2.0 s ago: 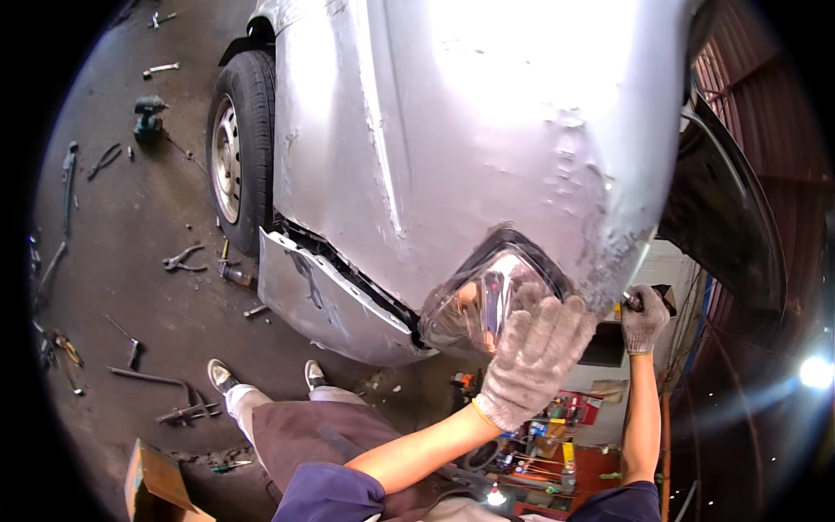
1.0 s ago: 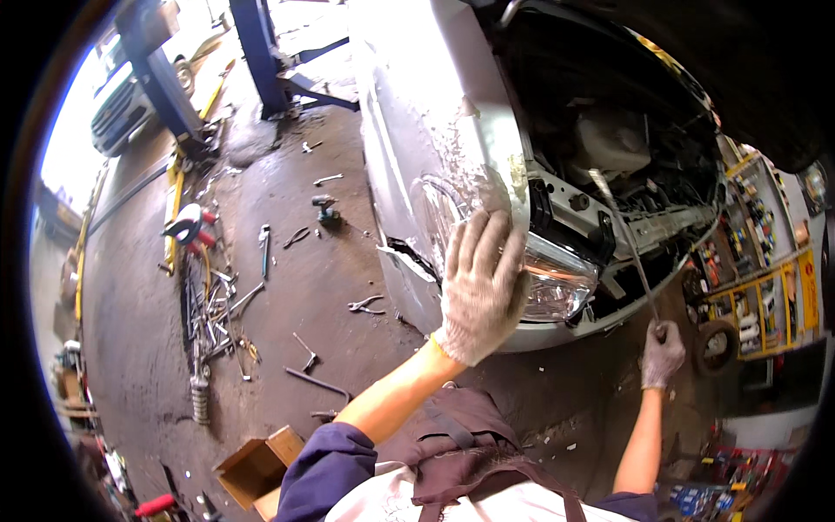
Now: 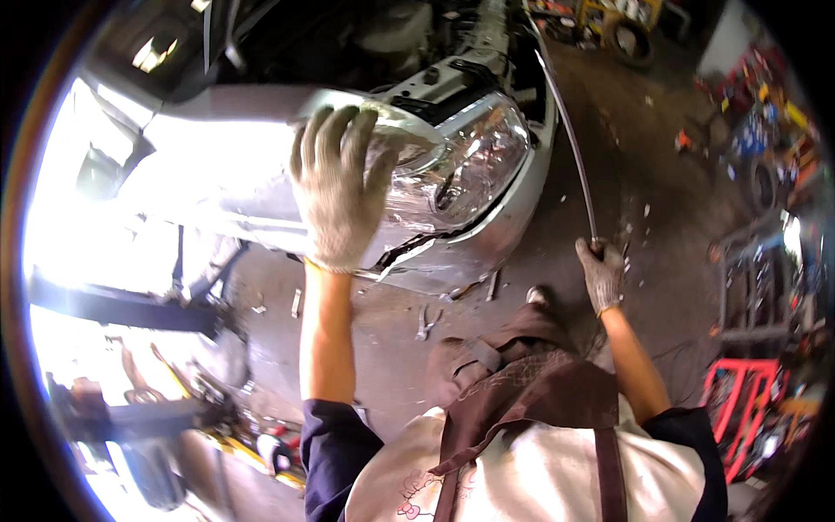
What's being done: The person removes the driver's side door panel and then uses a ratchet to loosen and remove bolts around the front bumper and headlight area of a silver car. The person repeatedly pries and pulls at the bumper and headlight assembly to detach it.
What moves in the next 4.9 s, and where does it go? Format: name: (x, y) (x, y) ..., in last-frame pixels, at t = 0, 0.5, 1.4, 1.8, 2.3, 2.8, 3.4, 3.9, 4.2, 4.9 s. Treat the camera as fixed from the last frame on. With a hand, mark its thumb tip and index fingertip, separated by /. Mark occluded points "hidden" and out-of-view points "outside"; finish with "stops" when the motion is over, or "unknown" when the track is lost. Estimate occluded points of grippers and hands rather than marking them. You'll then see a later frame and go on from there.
long flat screwdriver with dark handle: (575, 150) (606, 197) (641, 254) (644, 263) (637, 262) (642, 257) (648, 282) (640, 266) (638, 287) (608, 276)
left hand: (386, 150)/(373, 118) (454, 140)/(436, 141) (368, 211)/(346, 203) (376, 209)/(369, 208) (400, 218)/(389, 214) (437, 242)/(404, 233) (450, 235)/(416, 218) (396, 217)/(368, 203) (395, 210)/(376, 196) (372, 218)/(354, 203)
right hand: (581, 241)/(590, 252) (583, 276)/(582, 288) (615, 293)/(613, 306) (620, 305)/(617, 316) (616, 307)/(611, 312) (632, 306)/(632, 317) (639, 311)/(640, 326) (636, 317)/(638, 326) (629, 323)/(631, 332) (598, 314)/(597, 322)

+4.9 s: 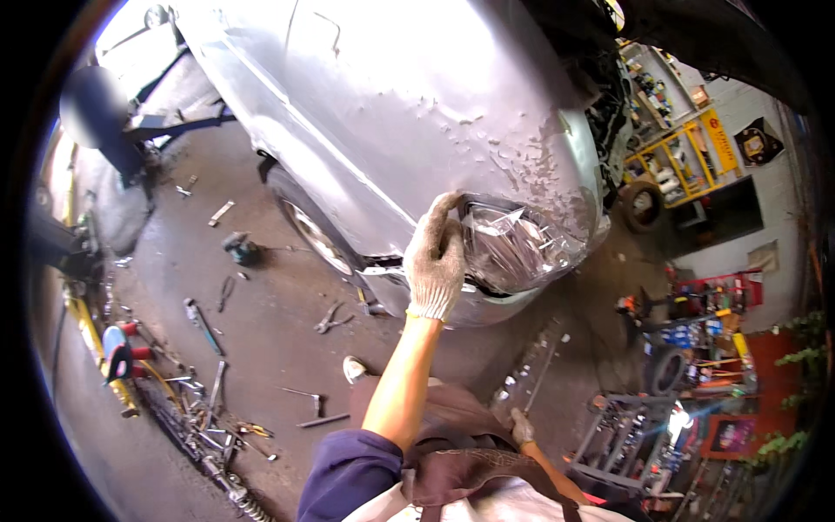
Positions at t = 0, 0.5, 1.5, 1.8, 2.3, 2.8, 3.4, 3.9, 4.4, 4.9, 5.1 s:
long flat screwdriver with dark handle: (539, 381) (528, 373) hidden hidden hidden hidden (240, 208) (228, 192) (279, 206) (245, 205) (266, 208)
left hand: (450, 227)/(444, 197) (469, 182)/(416, 154) (346, 82)/(308, 68) (337, 119)/(306, 96) (303, 189)/(304, 172) (311, 151)/(320, 176) (273, 160)/(284, 188) (285, 133)/(289, 158) (310, 142)/(317, 171) (295, 134)/(294, 155) (303, 133)/(304, 153)
right hand: (515, 406)/(507, 411) (507, 385)/(495, 392) (449, 362)/(438, 367) (413, 393)/(402, 393) (312, 421)/(302, 421) (249, 432)/(239, 430) (183, 293)/(199, 289) (168, 272)/(183, 256) (242, 300)/(263, 293) (199, 293)/(227, 285) (234, 296)/(263, 292)

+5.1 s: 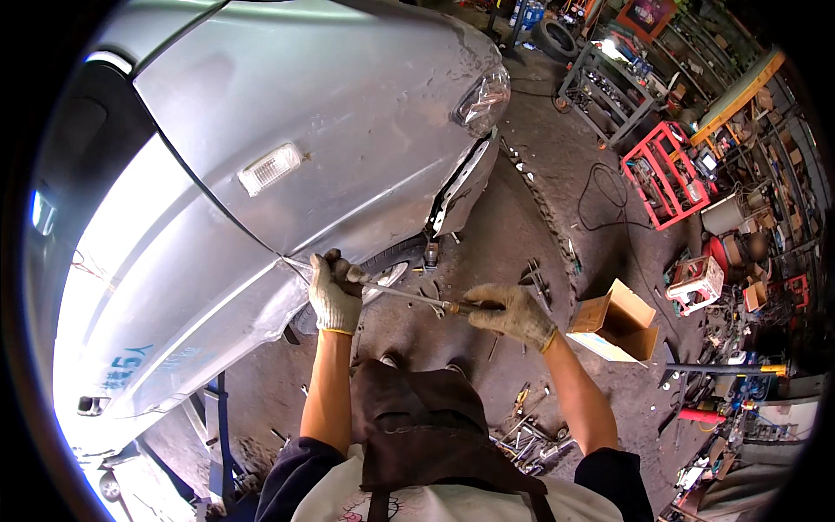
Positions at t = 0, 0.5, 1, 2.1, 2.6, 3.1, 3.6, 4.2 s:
long flat screwdriver with dark handle: (389, 291) (374, 315) (367, 318) (392, 270) (394, 275) (392, 274) (386, 289) (472, 239)
left hand: (312, 253)/(335, 253) (312, 265)/(338, 268) (313, 267)/(338, 270) (319, 237)/(346, 236) (315, 240)/(339, 239) (315, 240)/(339, 238) (317, 250)/(342, 250) (436, 168)/(456, 182)
right hand: (470, 324)/(466, 300) (454, 373)/(451, 352) (453, 384)/(453, 362) (479, 296)/(488, 283) (475, 298)/(479, 285) (475, 298)/(481, 285) (461, 323)/(467, 309) (491, 347)/(495, 346)

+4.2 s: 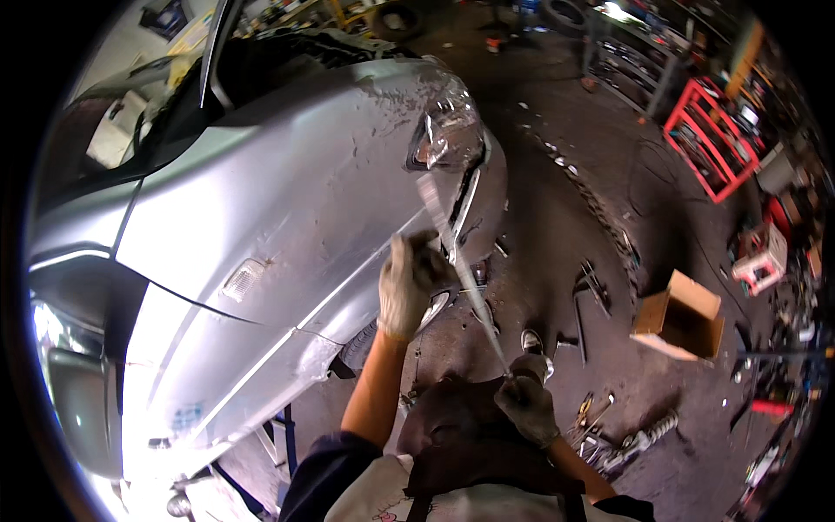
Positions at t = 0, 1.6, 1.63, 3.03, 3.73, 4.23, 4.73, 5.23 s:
long flat screwdriver with dark handle: (470, 284) (400, 64) (398, 62) (404, 73) (378, 50) stops
left hand: (390, 238)/(428, 237) (396, 186)/(384, 213) (401, 181)/(385, 211) (414, 174)/(393, 203) (415, 144)/(401, 179) stops
right hand: (496, 396)/(504, 392) (463, 20)/(457, 12) (458, 18)/(453, 10) (421, 35)/(406, 29) (400, 16)/(387, 14) stops

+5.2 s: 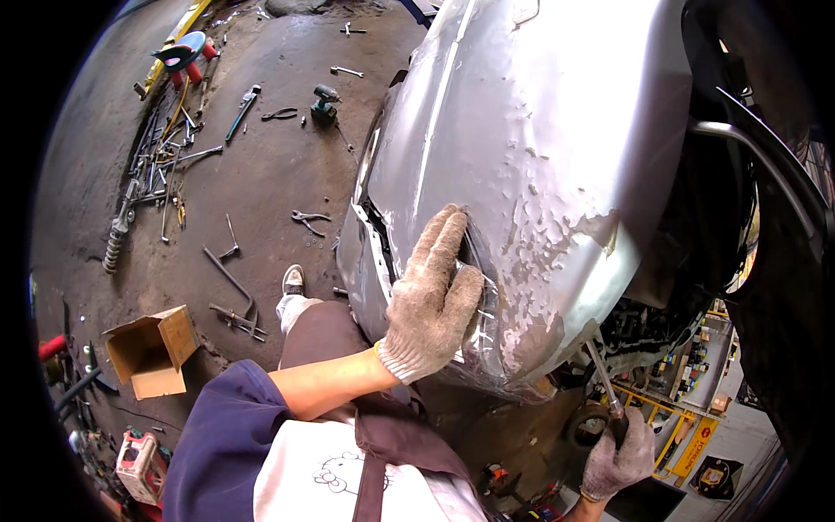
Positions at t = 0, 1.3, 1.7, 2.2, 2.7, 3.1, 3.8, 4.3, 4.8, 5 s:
long flat screwdriver with dark handle: (603, 372) (614, 371) (635, 388) (643, 417) (598, 375) (588, 367) (595, 371) (596, 371) (603, 372) (596, 371)
left hand: (472, 272)/(455, 217) (475, 279)/(459, 221) (453, 314)/(445, 253) (475, 348)/(465, 266) (479, 302)/(471, 218) (493, 262)/(474, 177) (567, 189)/(534, 112) (593, 197)/(546, 99) (590, 250)/(537, 143) (544, 295)/(520, 184)
right hand: (615, 419)/(630, 411) (632, 413)/(641, 407) (639, 426)/(649, 413) (639, 435)/(647, 429) (619, 421)/(635, 410) (607, 421)/(625, 412) (613, 419)/(629, 411) (614, 421)/(631, 410) stops

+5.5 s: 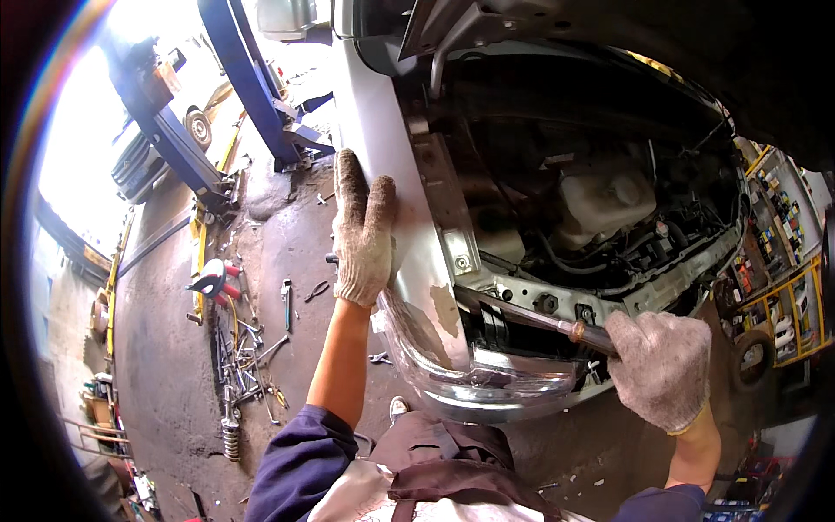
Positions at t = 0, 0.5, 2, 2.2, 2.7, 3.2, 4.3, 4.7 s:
long flat screwdriver with dark handle: (545, 320) (547, 315) (622, 300) (617, 296) (658, 294) (677, 315) (673, 327) (649, 322)
left hand: (380, 183)/(350, 156) (374, 178)/(348, 152) (460, 230)/(372, 180) (475, 225)/(404, 180) (469, 251)/(408, 197) (428, 333)/(388, 296) (428, 335)/(390, 299) (425, 330)/(383, 290)
right hand: (621, 351)/(620, 329) (626, 347)/(615, 319) (657, 339)/(648, 308) (659, 335)/(651, 308) (679, 330)/(671, 299) (698, 347)/(690, 320) (682, 348)/(676, 328) (671, 350)/(664, 322)

